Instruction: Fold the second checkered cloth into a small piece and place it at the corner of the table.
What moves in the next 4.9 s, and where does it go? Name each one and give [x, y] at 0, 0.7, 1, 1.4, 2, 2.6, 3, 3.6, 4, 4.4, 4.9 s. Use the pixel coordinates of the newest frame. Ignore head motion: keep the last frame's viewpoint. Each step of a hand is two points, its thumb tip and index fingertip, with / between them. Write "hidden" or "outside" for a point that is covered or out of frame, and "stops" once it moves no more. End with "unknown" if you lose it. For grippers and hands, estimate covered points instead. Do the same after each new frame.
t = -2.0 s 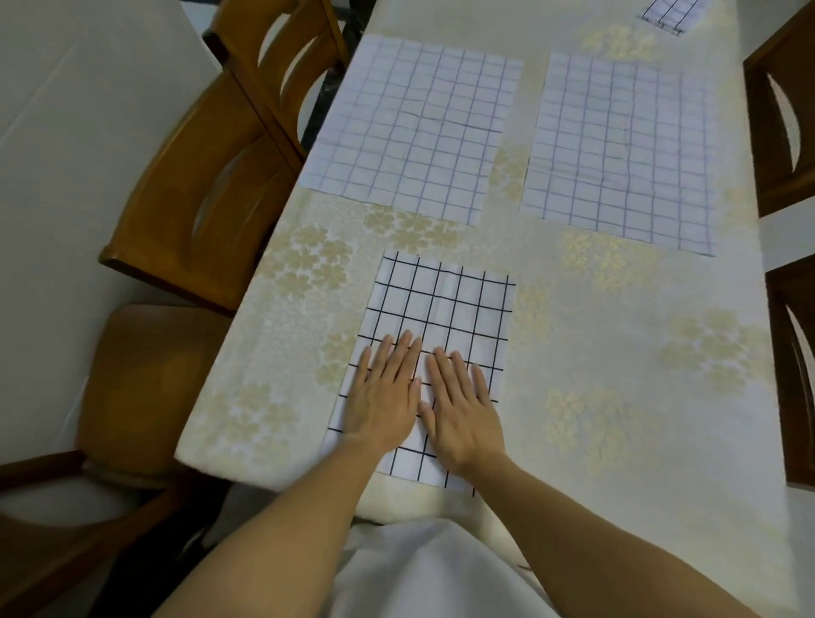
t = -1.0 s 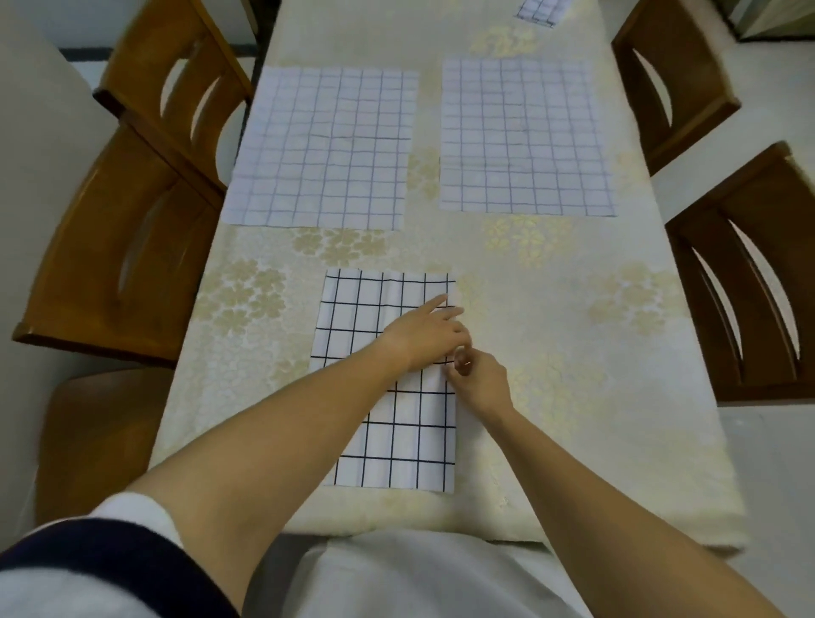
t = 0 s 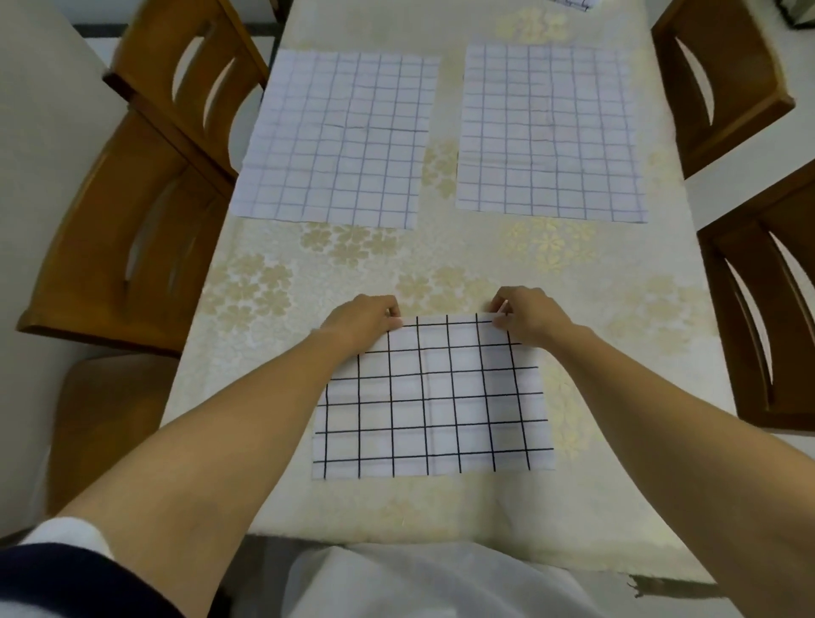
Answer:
white cloth with black grid: [433, 392] [428, 386] [425, 385] [427, 388] [429, 389] [424, 385] [391, 390] [361, 390] stops
left hand: [400, 320]/[393, 322] [397, 354]/[389, 319] [347, 351]/[330, 317] [408, 395]/[399, 354] [420, 374]/[406, 333] [419, 373]/[406, 331] [417, 373]/[401, 331] [316, 349]/[332, 337] [327, 380]/[328, 369] [334, 387]/[308, 357] [436, 424]/[399, 364]
right hand: [497, 320]/[495, 312] [425, 357]/[432, 322] [496, 341]/[514, 308] [441, 397]/[449, 359] [525, 342]/[533, 355] [495, 343]/[518, 365] [420, 349]/[424, 319] [354, 369]/[372, 327] [378, 375]/[387, 334] [418, 385]/[421, 346] [424, 355]/[428, 319]

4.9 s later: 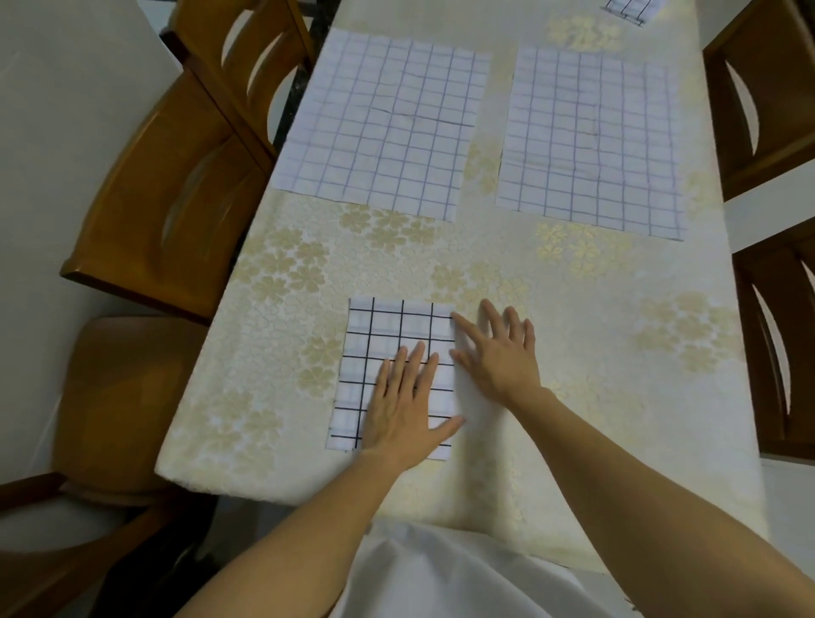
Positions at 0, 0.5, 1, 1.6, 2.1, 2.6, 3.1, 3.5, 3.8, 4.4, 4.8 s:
white cloth with black grid: [393, 375] [397, 376] [426, 403] [464, 378] [469, 374] [459, 374] [464, 377] [466, 379] [469, 381] [469, 377] [458, 373]
left hand: [462, 415]/[429, 352] [436, 351]/[452, 320] [443, 324]/[446, 320] [414, 308]/[412, 314] [448, 348]/[450, 310] [417, 346]/[405, 307] [426, 355]/[416, 312] [452, 352]/[445, 308] [462, 361]/[454, 317] [461, 362]/[462, 325] [464, 364]/[461, 322]
right hand: [454, 346]/[461, 311] [455, 362]/[467, 363] [464, 357]/[474, 361] [505, 327]/[512, 334] [461, 344]/[463, 316] [503, 364]/[531, 331] [505, 356]/[527, 321] [503, 344]/[527, 334] [517, 345]/[537, 343] [533, 362]/[532, 382] [500, 350]/[500, 367]

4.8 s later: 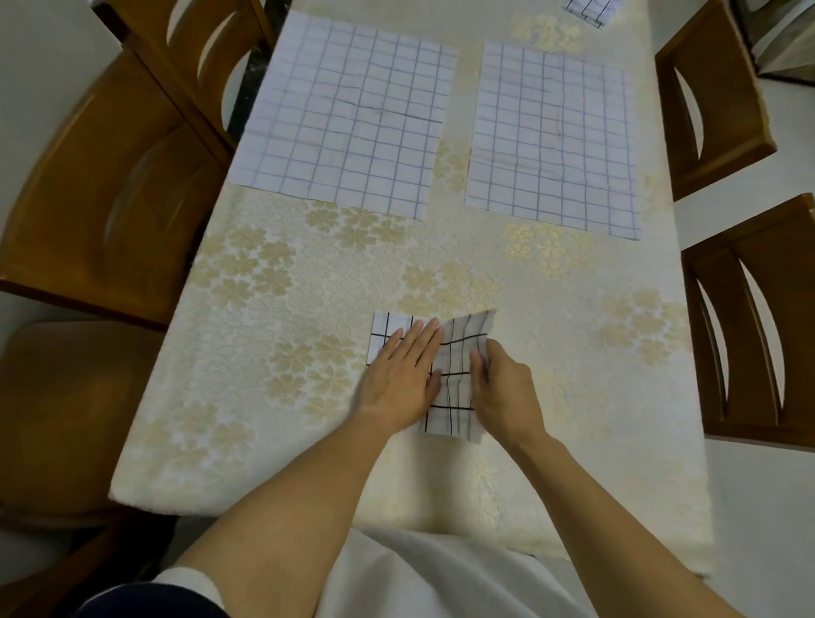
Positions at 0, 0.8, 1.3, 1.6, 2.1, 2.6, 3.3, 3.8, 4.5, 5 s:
white cloth with black grid: [433, 376] [407, 375] [398, 373] [402, 367] [406, 376] [407, 379] [412, 379] [436, 365] [447, 363] [441, 361]
left hand: [438, 366]/[435, 323] [382, 343]/[393, 366] [379, 346]/[368, 366] [375, 350]/[358, 324] [426, 323]/[426, 303] [435, 330]/[433, 306] [431, 319]/[423, 318] [405, 318]/[392, 331] [428, 362]/[430, 323] [421, 344]/[403, 302]
right hand: [474, 352]/[474, 369] [386, 362]/[404, 321] [427, 378]/[424, 344] [420, 381]/[432, 344] [430, 402]/[426, 363] [434, 400]/[428, 374] [436, 347]/[433, 355] [477, 330]/[476, 339] [443, 363]/[448, 329] [465, 350]/[484, 316]

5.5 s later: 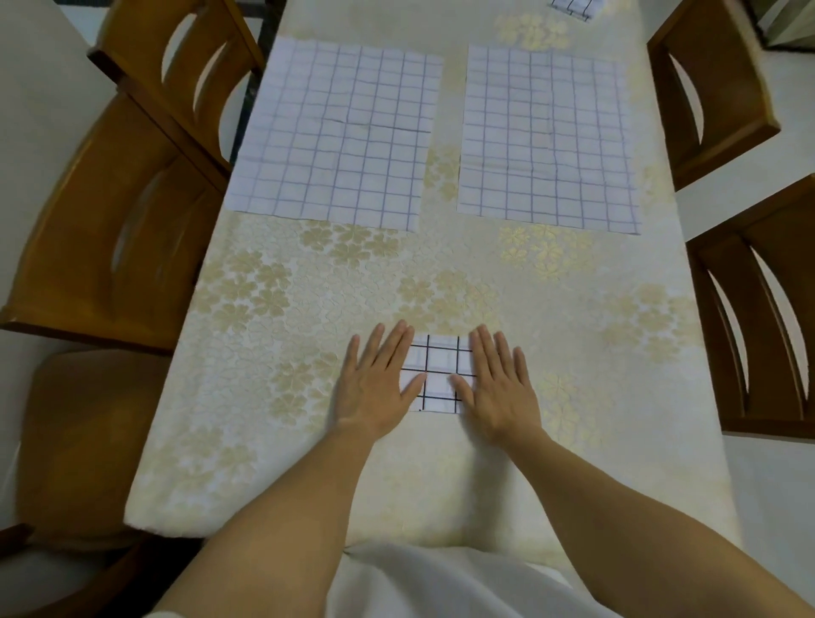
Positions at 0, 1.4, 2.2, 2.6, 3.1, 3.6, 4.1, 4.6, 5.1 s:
white cloth with black grid: [439, 373] [450, 412] outside outside outside outside outside outside outside
left hand: [419, 371]/[402, 327] [378, 372]/[396, 374] [616, 558]/[588, 611] outside outside outside outside outside outside
right hand: [456, 373]/[479, 333] [518, 381]/[507, 372] outside/[753, 588] outside outside outside outside outside outside

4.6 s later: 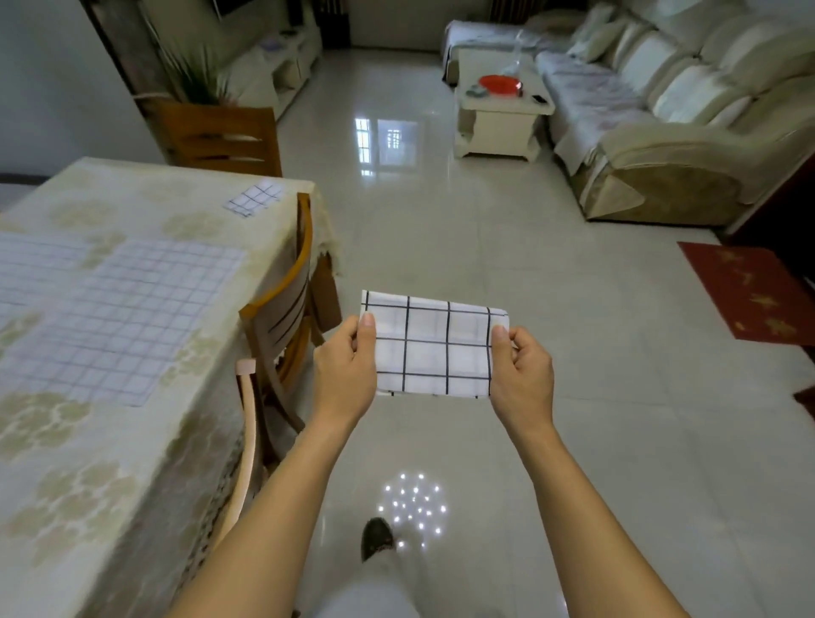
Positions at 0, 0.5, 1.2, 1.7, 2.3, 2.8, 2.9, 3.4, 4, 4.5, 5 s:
white cloth with black grid: [433, 345] [406, 248] [399, 163] [369, 108] [323, 95] [269, 81] [251, 80] [183, 110] [196, 163] [204, 189] [208, 241]
left hand: [367, 314]/[365, 356] [344, 205]/[347, 237] [370, 111]/[376, 132] [333, 67]/[343, 81] [297, 48]/[303, 62] [251, 31]/[259, 42] [233, 31]/[243, 41] [174, 58]/[190, 62] [205, 89]/[200, 95] [195, 116]/[191, 124] [206, 178]/[209, 189]
right hand: [498, 327]/[505, 364] [445, 204]/[446, 231] [434, 118]/[429, 127] [389, 68]/[388, 77] [340, 52]/[350, 63] [285, 32]/[295, 32] [266, 28]/[273, 33] [191, 46]/[191, 51] [184, 81]/[186, 94] [187, 116]/[185, 123] [178, 180]/[178, 182]

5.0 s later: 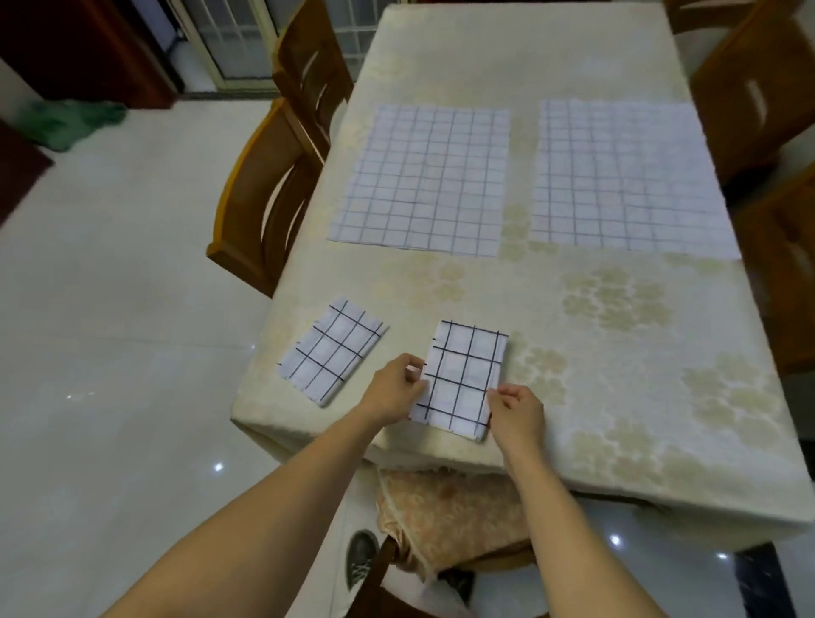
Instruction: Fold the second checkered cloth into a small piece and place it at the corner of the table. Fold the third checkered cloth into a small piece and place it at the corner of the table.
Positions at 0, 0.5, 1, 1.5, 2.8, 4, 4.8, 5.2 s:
white cloth with black grid: [460, 378] [434, 382] [463, 360] [463, 360] [463, 360] hidden hidden hidden
left hand: [427, 377]/[423, 365] [408, 378]/[405, 367] [302, 395]/[305, 380] outside outside outside outside outside
right hand: [493, 389]/[495, 390] [470, 390]/[474, 406] [397, 385]/[399, 391] outside/[35, 409] outside/[2, 94] outside outside outside

